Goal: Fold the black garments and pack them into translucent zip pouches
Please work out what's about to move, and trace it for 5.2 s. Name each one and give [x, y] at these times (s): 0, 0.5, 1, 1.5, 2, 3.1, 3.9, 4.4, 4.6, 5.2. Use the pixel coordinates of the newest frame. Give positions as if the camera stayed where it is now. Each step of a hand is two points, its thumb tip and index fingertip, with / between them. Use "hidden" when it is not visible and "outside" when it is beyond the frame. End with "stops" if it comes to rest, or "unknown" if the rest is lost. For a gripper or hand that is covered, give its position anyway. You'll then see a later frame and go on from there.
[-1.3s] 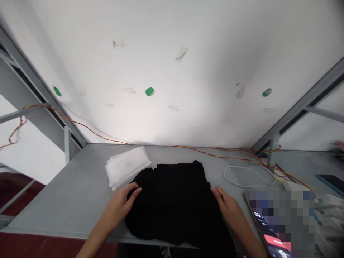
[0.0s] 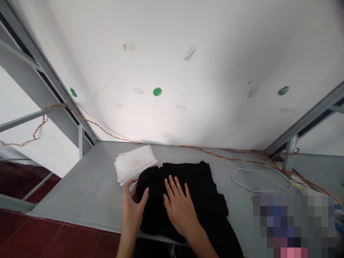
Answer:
black garment: [175, 201] [180, 202] [192, 202] [183, 201] [197, 199] [172, 201] [172, 201] [204, 200] [206, 199] [190, 202]
translucent zip pouch: [136, 163] [136, 163] [136, 163] [136, 163] [136, 163] [136, 163] [145, 173] [165, 186] stops
left hand: [146, 186]/[138, 181] [153, 184]/[148, 172] [190, 207]/[200, 188] [168, 193]/[162, 182] [184, 193]/[184, 185] [145, 198]/[152, 190] [147, 191]/[149, 195] [173, 202]/[175, 205] [172, 202]/[174, 206] [167, 207]/[172, 203]
right hand: [164, 194]/[164, 179] [173, 191]/[168, 177] [203, 197]/[197, 184] [176, 205]/[179, 188] [197, 197]/[197, 181] [177, 200]/[170, 194] [169, 157]/[168, 154] [210, 193]/[203, 176] [213, 198]/[207, 185] [194, 197]/[189, 183]

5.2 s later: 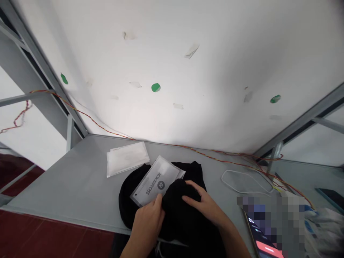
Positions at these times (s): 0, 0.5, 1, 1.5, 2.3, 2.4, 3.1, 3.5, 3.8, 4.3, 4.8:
black garment: [180, 201] [179, 201] [173, 195] [175, 189] [177, 200] [178, 199] [185, 198] [175, 209] [172, 213] [167, 210] [170, 212]
translucent zip pouch: [159, 183] [156, 188] [161, 191] [167, 186] [171, 192] [171, 191] [172, 191] [174, 202] [171, 206] [167, 204] [169, 207]
left hand: [157, 205]/[162, 201] [165, 207]/[169, 215] [167, 213]/[173, 217] [168, 207]/[172, 212] [158, 216]/[165, 217] [158, 215]/[166, 216] [165, 220]/[171, 221] [144, 217]/[150, 220] [142, 213]/[154, 206] [162, 212]/[167, 194] [152, 215]/[150, 195]
right hand: [184, 196]/[181, 181] [178, 195]/[177, 181] [170, 203]/[166, 185] [175, 192]/[178, 182] [184, 210]/[181, 209] [181, 211]/[176, 205] [179, 221]/[170, 221] [211, 208]/[203, 206] [198, 211]/[191, 199] [171, 211]/[170, 191] [184, 210]/[187, 189]

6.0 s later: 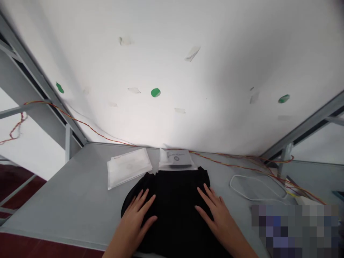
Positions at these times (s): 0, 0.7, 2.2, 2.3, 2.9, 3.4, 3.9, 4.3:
black garment: [173, 211] [179, 220] [178, 230] [178, 229] [169, 231] [166, 237] [171, 239] [174, 234]
left hand: [152, 212]/[156, 194] [158, 182]/[158, 173] [140, 210]/[139, 212] [142, 206]/[138, 209] [132, 213]/[127, 202] [127, 213]/[126, 213] [140, 209]/[128, 193] [144, 207]/[132, 192]
right hand: [197, 205]/[197, 188] [203, 187]/[203, 176] [220, 218]/[214, 217] [217, 214]/[214, 216] [184, 227]/[175, 212] [161, 221]/[160, 197] [161, 220]/[159, 198] [188, 216]/[183, 194]

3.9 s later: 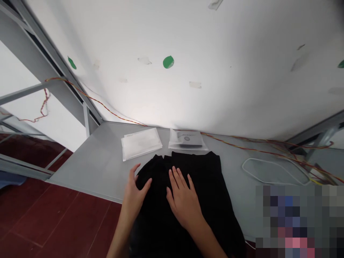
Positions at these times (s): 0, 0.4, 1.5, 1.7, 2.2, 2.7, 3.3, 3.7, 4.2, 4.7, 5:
black garment: [177, 202] [180, 199] [180, 197] [177, 196] [176, 194] [180, 195] [184, 197] stops
translucent zip pouch: [141, 143] [141, 143] [141, 143] [141, 143] [141, 143] [141, 143] [141, 143] [141, 143] [141, 143] [141, 147] [144, 161]
left hand: [150, 177]/[139, 164] [153, 175]/[143, 163] [157, 186]/[158, 175] [155, 184]/[155, 173] [152, 182]/[148, 173] [153, 180]/[149, 172] [167, 192]/[177, 182] [169, 193]/[175, 179] [140, 178]/[146, 173] [127, 163]/[127, 160] [138, 181]/[138, 189]
right hand: [169, 188]/[167, 171] [194, 186]/[190, 168] [177, 196]/[170, 185] [170, 190]/[165, 180] [160, 188]/[162, 178] [208, 194]/[205, 189] [191, 194]/[195, 176] [190, 196]/[192, 177] [158, 174]/[154, 165] [155, 148]/[157, 141] [166, 150]/[168, 143]

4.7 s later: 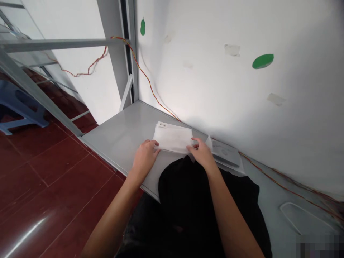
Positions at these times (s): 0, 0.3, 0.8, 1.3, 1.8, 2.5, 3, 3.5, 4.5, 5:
black garment: [207, 208] [207, 208] [222, 213] [240, 217] [223, 208] [220, 197] [224, 190] [217, 187] [216, 189] [220, 191]
translucent zip pouch: [175, 139] [184, 157] [192, 168] [207, 180] [207, 179] [213, 187] [221, 182] [215, 183] [217, 183] [220, 187]
left hand: [158, 149]/[159, 147] [181, 177]/[176, 185] [200, 187]/[196, 188] [210, 196]/[207, 200] [207, 193]/[205, 197] [222, 214]/[222, 220] [213, 206]/[212, 212] [203, 205]/[207, 211] [203, 206]/[203, 206] [199, 208]/[206, 211]
right hand: [189, 146]/[191, 139] [209, 154]/[210, 148] [241, 214]/[241, 195] [255, 223]/[253, 208] [234, 211]/[228, 197] [226, 206]/[219, 192] [236, 202]/[232, 183] [235, 189]/[235, 181] [222, 220]/[217, 210] [210, 213]/[205, 209]

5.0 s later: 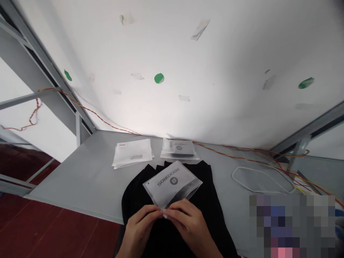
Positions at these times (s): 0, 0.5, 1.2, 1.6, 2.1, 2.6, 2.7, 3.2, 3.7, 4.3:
black garment: [176, 188] [173, 200] [174, 204] [176, 200] [182, 147] [179, 148] stops
translucent zip pouch: [173, 185] [172, 194] [174, 199] [176, 195] [182, 144] [179, 145] stops
black garment: hidden hidden hidden hidden hidden hidden hidden [168, 195] [168, 195] [174, 191]
left hand: [155, 215]/[163, 215] [142, 210]/[148, 215] [160, 201]/[156, 184] [159, 201]/[159, 183] [170, 151]/[169, 141] [178, 153]/[176, 142] [177, 154]/[176, 142] [145, 199]/[147, 181] [156, 177]/[158, 167] [160, 168]/[166, 163]
right hand: [166, 215]/[160, 214] [189, 205]/[182, 205] [193, 205]/[196, 186] [190, 206]/[190, 189] [190, 143]/[191, 136] [180, 150]/[183, 142] [180, 151]/[183, 142] [165, 199]/[162, 182] [204, 179]/[206, 166] [207, 182]/[204, 181]

